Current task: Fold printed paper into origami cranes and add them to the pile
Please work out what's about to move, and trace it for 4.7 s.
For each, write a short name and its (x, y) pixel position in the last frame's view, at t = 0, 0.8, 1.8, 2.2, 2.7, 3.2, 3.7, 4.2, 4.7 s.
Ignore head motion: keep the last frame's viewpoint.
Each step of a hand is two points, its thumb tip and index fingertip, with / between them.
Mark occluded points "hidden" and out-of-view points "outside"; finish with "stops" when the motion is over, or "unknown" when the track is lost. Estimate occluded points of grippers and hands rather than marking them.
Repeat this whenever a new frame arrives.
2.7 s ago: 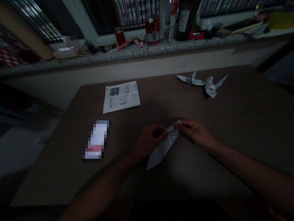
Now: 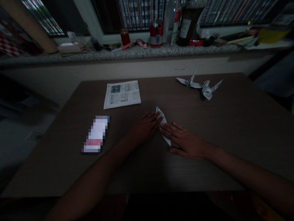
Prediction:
left hand: (158, 126)/(163, 118) (162, 128)/(164, 117) (161, 133)/(163, 120) (161, 132)/(163, 120) (161, 132)/(163, 120) (164, 134)/(168, 124) (160, 131)/(164, 126) stops
right hand: (169, 152)/(161, 132) (179, 167)/(166, 146) (161, 138)/(162, 117) (163, 135)/(163, 116) (173, 134)/(174, 116) (172, 136)/(169, 120) (174, 123)/(166, 120) (170, 128)/(162, 125) (169, 127)/(162, 124)

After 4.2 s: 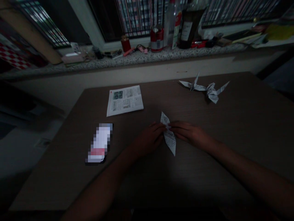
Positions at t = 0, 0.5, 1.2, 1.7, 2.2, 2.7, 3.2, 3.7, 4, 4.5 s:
left hand: (163, 137)/(169, 130) (164, 138)/(168, 130) (162, 135)/(166, 132) (164, 133)/(164, 133) (164, 132)/(162, 131) (163, 130)/(164, 128) (167, 133)/(164, 128) (162, 134)/(164, 126) (162, 136)/(165, 127) (164, 139)/(167, 132)
right hand: (175, 134)/(167, 131) (174, 133)/(167, 130) (174, 134)/(168, 133) (172, 133)/(170, 132) (172, 131)/(174, 129) (171, 132)/(169, 128) (171, 135)/(167, 130) (172, 135)/(166, 133) (174, 135)/(167, 133) (178, 133)/(169, 132)

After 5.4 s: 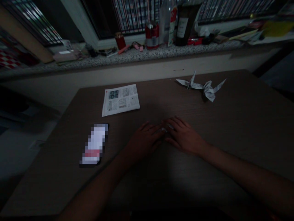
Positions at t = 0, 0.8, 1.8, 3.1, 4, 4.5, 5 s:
left hand: (161, 142)/(166, 133) (161, 141)/(164, 130) (163, 143)/(166, 132) (162, 142)/(167, 133) (161, 134)/(162, 132) (159, 134)/(165, 130) (159, 135)/(163, 130)
right hand: (165, 139)/(160, 124) (165, 143)/(161, 122) (172, 138)/(169, 119) (174, 136)/(172, 117) (176, 133)/(169, 130) (173, 128)/(168, 126) (173, 128)/(170, 124)

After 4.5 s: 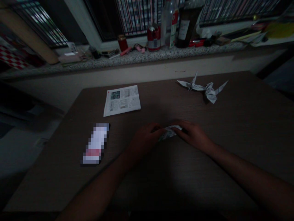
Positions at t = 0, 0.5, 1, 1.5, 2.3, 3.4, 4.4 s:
partly folded printed paper crane: (168, 133) (167, 131) (163, 137) (165, 138) (165, 138) (164, 125) (163, 127)
left hand: (159, 135)/(165, 131) (159, 136)/(163, 131) (159, 135)/(161, 133) (159, 138)/(163, 134) (160, 138)/(162, 136) (161, 132)/(159, 132) (159, 134)/(158, 128)
right hand: (174, 130)/(169, 127) (173, 129)/(170, 126) (172, 137)/(164, 133) (171, 138)/(164, 135) (171, 138)/(167, 137) (170, 133)/(170, 130) (169, 139)/(164, 132)

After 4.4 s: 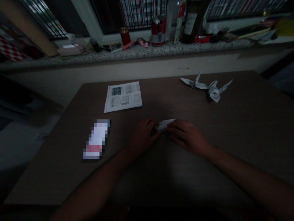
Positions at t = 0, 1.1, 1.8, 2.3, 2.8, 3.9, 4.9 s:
left hand: (160, 132)/(159, 126) (164, 142)/(168, 132) (162, 140)/(166, 132) (161, 141)/(167, 132) (160, 139)/(165, 130) (160, 139)/(164, 129) (160, 133)/(162, 130)
right hand: (171, 137)/(165, 130) (168, 140)/(162, 122) (167, 141)/(162, 122) (170, 136)/(167, 118) (166, 141)/(161, 122) (173, 134)/(167, 124) (172, 135)/(167, 130)

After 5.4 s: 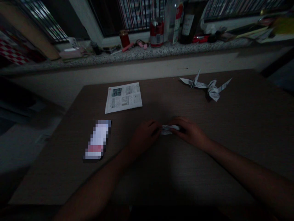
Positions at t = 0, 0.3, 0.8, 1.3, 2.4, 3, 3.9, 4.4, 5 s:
right hand: (171, 130)/(168, 126) (171, 130)/(168, 125) (170, 130)/(170, 129) (170, 132)/(170, 132) (176, 132)/(175, 133) (178, 130)/(178, 131) (174, 140)/(169, 134) (175, 131)/(172, 130) (173, 129)/(170, 127)

